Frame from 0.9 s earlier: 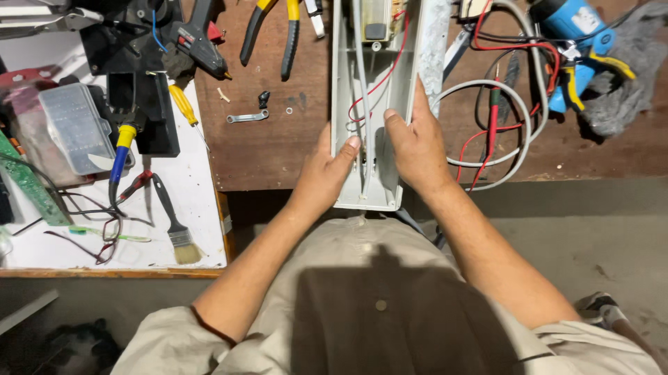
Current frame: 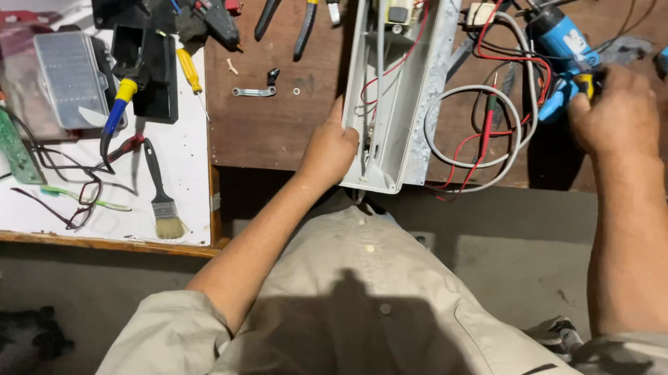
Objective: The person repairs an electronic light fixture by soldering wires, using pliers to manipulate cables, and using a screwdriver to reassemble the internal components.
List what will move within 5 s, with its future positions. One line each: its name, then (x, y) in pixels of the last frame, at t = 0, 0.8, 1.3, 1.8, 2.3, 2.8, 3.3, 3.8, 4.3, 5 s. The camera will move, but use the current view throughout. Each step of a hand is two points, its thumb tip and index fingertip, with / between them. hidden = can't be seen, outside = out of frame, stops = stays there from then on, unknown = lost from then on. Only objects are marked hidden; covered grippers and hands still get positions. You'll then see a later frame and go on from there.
white light fixture housing: (388, 89) (403, 78) (406, 73) (402, 71) (406, 76) (381, 87) (385, 91) (378, 92) stops
small yellow and black pliers: (587, 81) (367, 178) (361, 179) (367, 180) (491, 142) (571, 133) (576, 146) stops
left hand: (345, 131)/(352, 90) (359, 136)/(353, 93) (363, 134)/(357, 94) (361, 134)/(353, 93) (364, 129)/(353, 95) (348, 117)/(342, 85) (366, 163)/(362, 159) (355, 155)/(357, 154) (346, 162)/(350, 162) (350, 148)/(355, 147)
right hand: (581, 98)/(601, 73) (383, 201)/(393, 170) (377, 199)/(396, 181) (374, 197)/(402, 176) (496, 143)/(490, 150) (565, 129)/(602, 124) (395, 148)/(411, 111) (391, 152)/(407, 112) stops

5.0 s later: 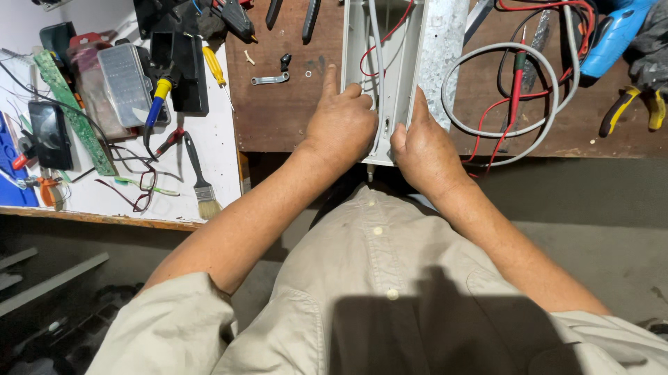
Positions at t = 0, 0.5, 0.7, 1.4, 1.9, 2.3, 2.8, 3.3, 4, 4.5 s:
white light fixture housing: (383, 65) (385, 61) (397, 61) (387, 67) (386, 67) (386, 63) (385, 38) (385, 34) (385, 41) (393, 58)
grey power cable: (545, 130) (545, 130) (545, 130) (545, 130) (507, 160) (496, 163) (486, 164) (489, 178) (501, 168) (498, 168)
small metal wire clip: hidden (312, 115) (290, 92) stops
left hand: (360, 127)/(365, 126) (312, 123)/(310, 122) (291, 106)/(286, 97) (354, 103)/(346, 58) (352, 96)/(343, 54) (351, 95)/(342, 51) (351, 85)/(340, 34) (349, 93)/(347, 36) (352, 94)/(350, 45) (354, 104)/(354, 47)
right hand: (399, 129)/(416, 87) (397, 126)/(416, 85) (399, 127)/(416, 88) (366, 173)/(361, 170) (371, 174)/(364, 190) (369, 182)/(364, 199) (382, 222)/(379, 230) (401, 259)/(405, 268) (384, 181)/(372, 190) (388, 218)/(381, 229)

